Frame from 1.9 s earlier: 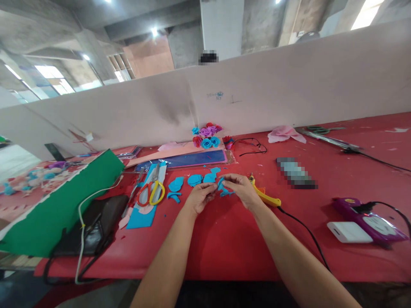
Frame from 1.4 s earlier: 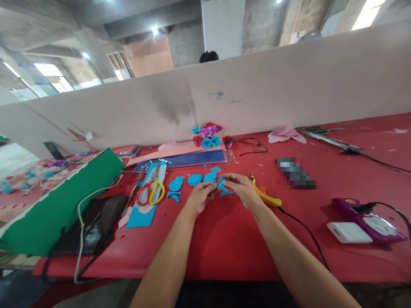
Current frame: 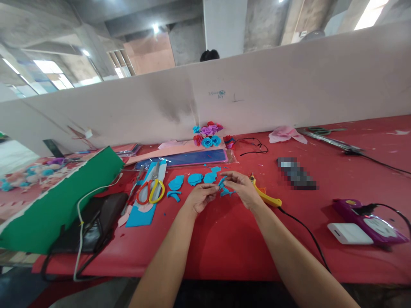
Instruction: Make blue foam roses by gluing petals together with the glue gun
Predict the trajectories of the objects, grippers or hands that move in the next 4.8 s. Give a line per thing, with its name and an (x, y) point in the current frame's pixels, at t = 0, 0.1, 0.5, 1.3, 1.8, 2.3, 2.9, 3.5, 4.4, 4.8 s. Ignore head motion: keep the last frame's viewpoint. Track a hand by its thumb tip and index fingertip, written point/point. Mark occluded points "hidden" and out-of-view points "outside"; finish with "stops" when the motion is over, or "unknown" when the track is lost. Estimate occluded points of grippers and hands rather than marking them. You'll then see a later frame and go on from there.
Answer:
left hand: (220, 188)/(218, 188) (220, 188)/(218, 188) (221, 189)/(218, 189) (219, 185)/(218, 187) (220, 187)/(218, 187) (203, 173)/(213, 176) (220, 185)/(222, 190) (221, 186)/(223, 183) (219, 186)/(221, 186) (209, 179)/(209, 179)
right hand: (224, 182)/(221, 176) (224, 182)/(221, 175) (220, 185)/(219, 182) (221, 182)/(221, 182) (221, 183)/(219, 182) (224, 182)/(222, 181) (221, 182)/(218, 184) (220, 180)/(219, 182) (218, 181)/(217, 188) (222, 179)/(215, 180)

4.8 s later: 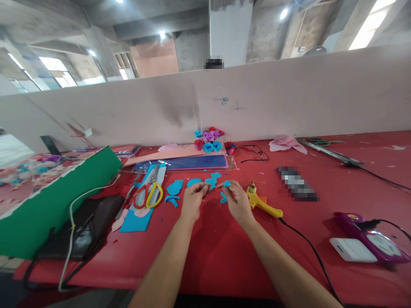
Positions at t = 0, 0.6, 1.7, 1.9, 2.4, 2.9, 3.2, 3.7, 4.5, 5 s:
left hand: (210, 186)/(210, 185) (209, 186)/(207, 191) (209, 186)/(207, 194) (217, 187)/(215, 198) (214, 189)/(214, 189) (225, 193)/(226, 194) (224, 195)/(225, 196) (225, 196)/(225, 195) stops
right hand: (223, 186)/(217, 187) (218, 190)/(215, 189) (219, 191)/(219, 191) (220, 189)/(218, 194) (221, 190)/(222, 192) (224, 186)/(221, 189) (221, 189)/(221, 191) (222, 187)/(217, 190) (221, 190)/(225, 194) (220, 190)/(218, 192)

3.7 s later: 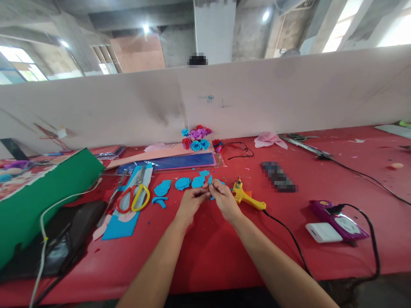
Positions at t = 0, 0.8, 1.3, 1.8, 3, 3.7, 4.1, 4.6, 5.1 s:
blue foam rosebud on a thin stem: (210, 181) (211, 183) (207, 184) (202, 183) (175, 176) (182, 177) (154, 181) (183, 178) (190, 179)
blue foam petal: hidden hidden hidden hidden (197, 193) (204, 186) (203, 186) (203, 186) (204, 189)
left hand: (212, 194)/(212, 192) (212, 194)/(213, 193) (211, 192)/(213, 191) (204, 189)/(208, 188) (191, 180)/(190, 180) (202, 185)/(197, 186) (176, 177)/(174, 179) (203, 187)/(201, 187) (202, 188)/(204, 186)
right hand: (208, 185)/(204, 189) (208, 188)/(212, 191) (206, 188)/(205, 190) (206, 189)/(206, 179) (198, 204)/(195, 207) (205, 187)/(206, 188) (207, 188)/(208, 181) (205, 188)/(206, 188) (206, 187)/(206, 185)

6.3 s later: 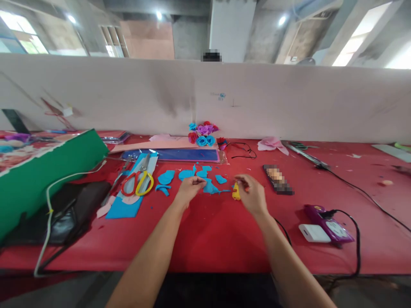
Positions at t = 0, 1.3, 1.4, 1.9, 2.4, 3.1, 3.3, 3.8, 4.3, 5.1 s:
yellow glue gun: (236, 193) (249, 216) (247, 218) (228, 213) (226, 210) (231, 209) (231, 209) (229, 210) (235, 209) (247, 190)
blue foam rosebud on a thin stem: (195, 171) (200, 190) (201, 189) (201, 187) (200, 187) (201, 187) (201, 187) (201, 188) (200, 187) (201, 183)
blue foam petal: (208, 187) (207, 200) (207, 199) (207, 199) (206, 198) (206, 198) (207, 198) (207, 198) (207, 198) (212, 186)
left hand: (207, 182)/(206, 183) (207, 199)/(205, 196) (206, 199)/(204, 196) (205, 199)/(204, 197) (206, 199)/(204, 196) (206, 198)/(203, 196) (206, 198)/(203, 196) (206, 198)/(203, 196) (206, 198)/(203, 196) (205, 188)/(207, 188)
right hand: (240, 183)/(233, 179) (237, 221)/(246, 232) (235, 222)/(242, 235) (221, 215)/(226, 226) (218, 214)/(225, 226) (221, 212)/(227, 227) (223, 212)/(228, 228) (220, 213)/(225, 226) (227, 212)/(232, 226) (206, 186)/(202, 184)

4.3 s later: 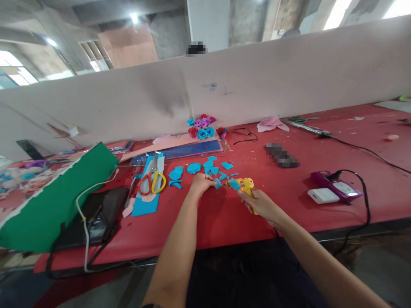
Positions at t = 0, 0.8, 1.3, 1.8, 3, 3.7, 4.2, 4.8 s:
yellow glue gun: (245, 186) (254, 168) stops
blue foam rosebud on a thin stem: (209, 175) (210, 171) (210, 171) (205, 156) (210, 162) (210, 162) stops
blue foam petal: (218, 184) (220, 172) (217, 169) (216, 158) (217, 163) stops
left hand: (217, 184)/(214, 183) (214, 174)/(216, 175) (218, 175)/(217, 175) (204, 160)/(205, 161) (210, 164)/(208, 165) (212, 165)/(211, 168) (212, 165)/(211, 168) (216, 166)/(213, 170)
right hand: (238, 190)/(245, 203) (214, 172)/(211, 171) (220, 174)/(216, 176) (221, 156)/(217, 157) (221, 160)/(219, 162) stops

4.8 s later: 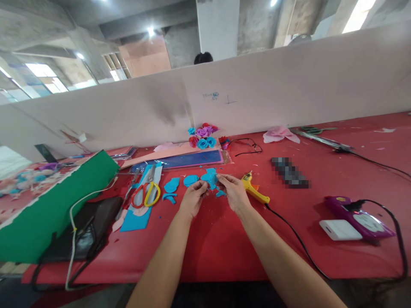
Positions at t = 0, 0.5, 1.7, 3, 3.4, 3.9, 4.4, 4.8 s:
right hand: (218, 175)/(216, 177) (218, 175)/(216, 177) (217, 176)/(215, 178) (217, 186)/(211, 180) (211, 183)/(210, 181) (211, 183)/(212, 183) stops

